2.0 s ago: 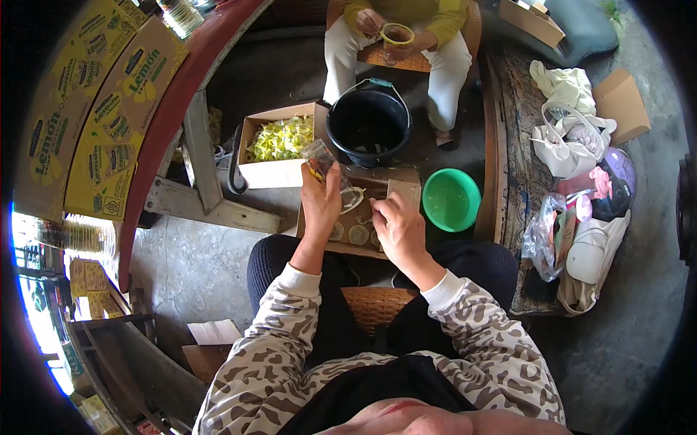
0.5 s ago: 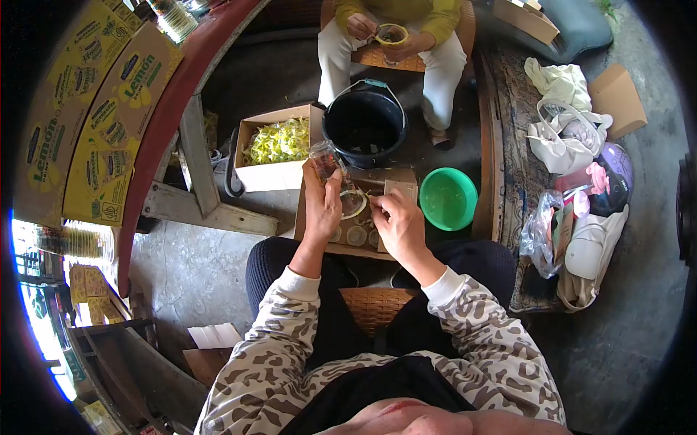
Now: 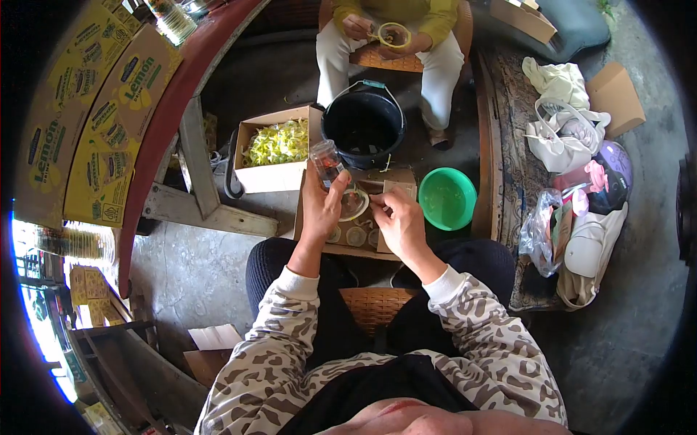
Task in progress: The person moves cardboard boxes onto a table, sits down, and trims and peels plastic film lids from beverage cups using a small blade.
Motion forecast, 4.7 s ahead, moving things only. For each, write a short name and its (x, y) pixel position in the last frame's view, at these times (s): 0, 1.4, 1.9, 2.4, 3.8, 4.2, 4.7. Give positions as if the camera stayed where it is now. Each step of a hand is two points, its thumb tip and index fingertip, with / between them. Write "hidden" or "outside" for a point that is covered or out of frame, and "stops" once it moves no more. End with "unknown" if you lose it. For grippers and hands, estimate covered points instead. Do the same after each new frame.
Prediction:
clear plastic cup with trimmed yellow rim: (335, 177) (320, 173) (329, 176) (322, 171) (335, 179) stops
left hand: (341, 172)/(329, 155) (332, 168)/(315, 156) (337, 175)/(326, 158) (328, 168)/(314, 147) (344, 173)/(332, 161) stops

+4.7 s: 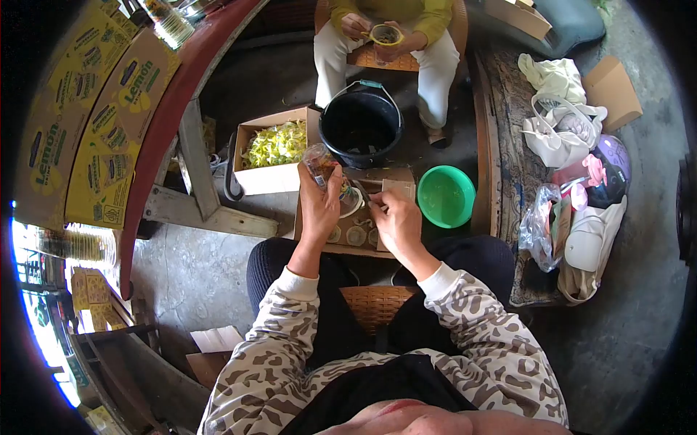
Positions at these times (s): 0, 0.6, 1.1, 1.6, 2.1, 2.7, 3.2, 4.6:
clear plastic cup with trimmed yellow rim: (330, 176) (328, 173) (316, 172) (311, 171) (319, 169) (320, 172) (340, 180) (331, 177)
left hand: (337, 169)/(325, 159) (330, 168)/(318, 151) (325, 163)/(296, 149) (323, 160)/(287, 154) (298, 161)/(301, 159) (299, 166)/(307, 158) (317, 170)/(322, 168) (338, 186)/(329, 161)

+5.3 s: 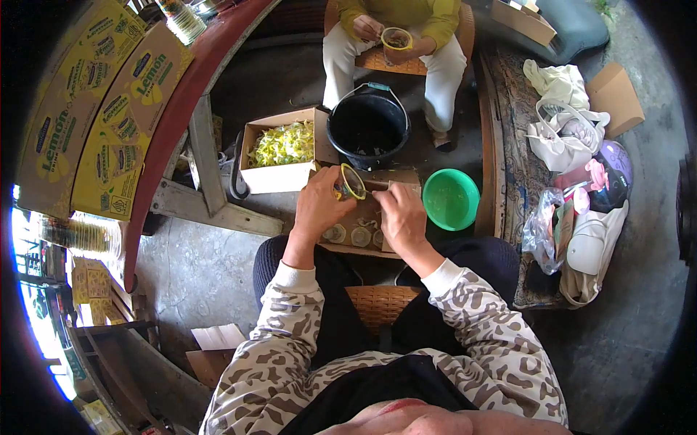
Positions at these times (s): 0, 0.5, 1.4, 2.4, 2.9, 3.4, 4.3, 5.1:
clear plastic cup with trimmed yellow rim: (346, 183) (348, 177) (349, 190) (70, 263) hidden (39, 224) (42, 221) hidden
small metal blade: (369, 192) (380, 176) (388, 167) (390, 172) (382, 180) (383, 179) (374, 180) (400, 166)
left hand: (350, 201)/(342, 179) (360, 193)/(348, 163) (354, 174)/(353, 167) (84, 269)/(68, 265) unknown
right hand: (383, 204)/(379, 196) (391, 187)/(396, 186) (401, 179)/(404, 175) (401, 183)/(404, 178) (395, 189)/(397, 183) (394, 188)/(397, 184) (389, 190)/(391, 187) (412, 178)/(416, 173)

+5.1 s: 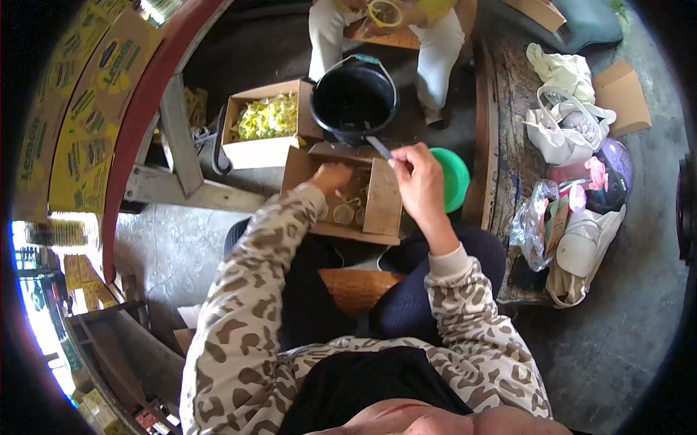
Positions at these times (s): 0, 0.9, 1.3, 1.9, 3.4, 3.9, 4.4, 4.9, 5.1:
small metal blade: (380, 148) (383, 149) (398, 136) (390, 143) (360, 166) stops
plastic cup with yellow lemon film lid: (343, 214) (334, 206) (321, 149) (361, 162) stops
left hand: (340, 189)/(340, 182) (333, 204)/(333, 202) (310, 165)/(321, 145) (357, 205)/(362, 153) (373, 183)/(362, 152) stops
right hand: (393, 162)/(397, 157) (396, 162)/(400, 158) (412, 152)/(414, 148) (402, 153)/(399, 146) (386, 175)/(371, 163) stops

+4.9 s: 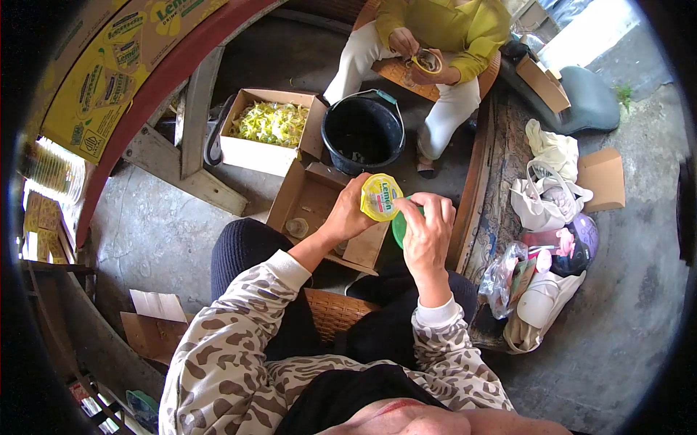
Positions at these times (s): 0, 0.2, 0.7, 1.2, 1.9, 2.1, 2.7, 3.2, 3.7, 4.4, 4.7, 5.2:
small metal blade: (388, 200) (387, 201) (394, 199) (407, 192) (384, 190) (384, 189) (383, 190) (381, 190) (406, 180) (443, 181) stops
plastic cup with yellow lemon film lid: (380, 198) (380, 199) (376, 194) (375, 192) (377, 190) (377, 190) (376, 191) (376, 190) (368, 177) (357, 142) (351, 148) (348, 147)
left hand: (389, 215)/(382, 185) (390, 216)/(382, 187) (390, 212)/(382, 181) (386, 211)/(381, 177) (385, 205)/(371, 173) (385, 205)/(372, 173) (384, 204)/(372, 174) (383, 204)/(371, 173) (385, 194)/(370, 167) (362, 159)/(349, 136) (350, 162)/(340, 137) (345, 157)/(338, 142)
right hand: (405, 214)/(400, 202) (404, 215)/(397, 202) (415, 210)/(409, 198) (428, 206)/(425, 195) (399, 207)/(399, 194) (399, 207)/(399, 194) (397, 208)/(396, 195) (396, 211)/(395, 198) (421, 197)/(422, 191) (451, 195)/(454, 192) stops

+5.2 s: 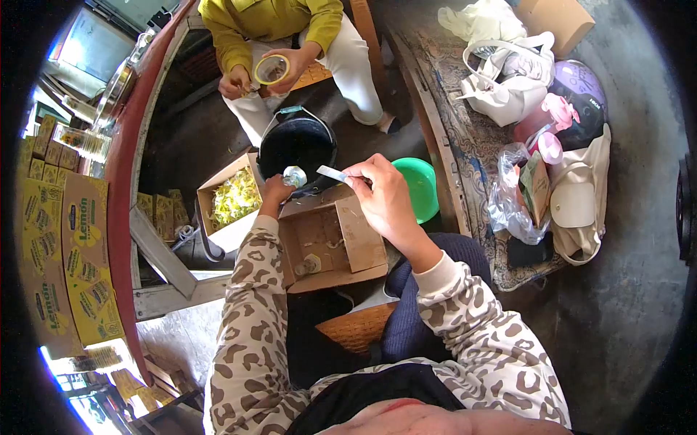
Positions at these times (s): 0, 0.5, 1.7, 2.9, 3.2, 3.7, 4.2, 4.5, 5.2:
small metal blade: (332, 174) (335, 192) (345, 225) stops
plastic cup with yellow lemon film lid: (292, 177) (293, 176) (293, 176) (294, 174) (292, 175) (285, 168) (293, 176) (286, 166) (275, 161)
left hand: (295, 188)/(282, 179) (291, 182)/(281, 176) (289, 179)/(278, 171) (290, 176)/(280, 168) (287, 178)/(281, 167) (285, 178)/(280, 168) (289, 186)/(284, 177) (287, 183)/(282, 172) (268, 174)/(274, 173)
right hand: (350, 179)/(351, 176) (355, 188)/(351, 187) (360, 216)/(357, 216) unknown

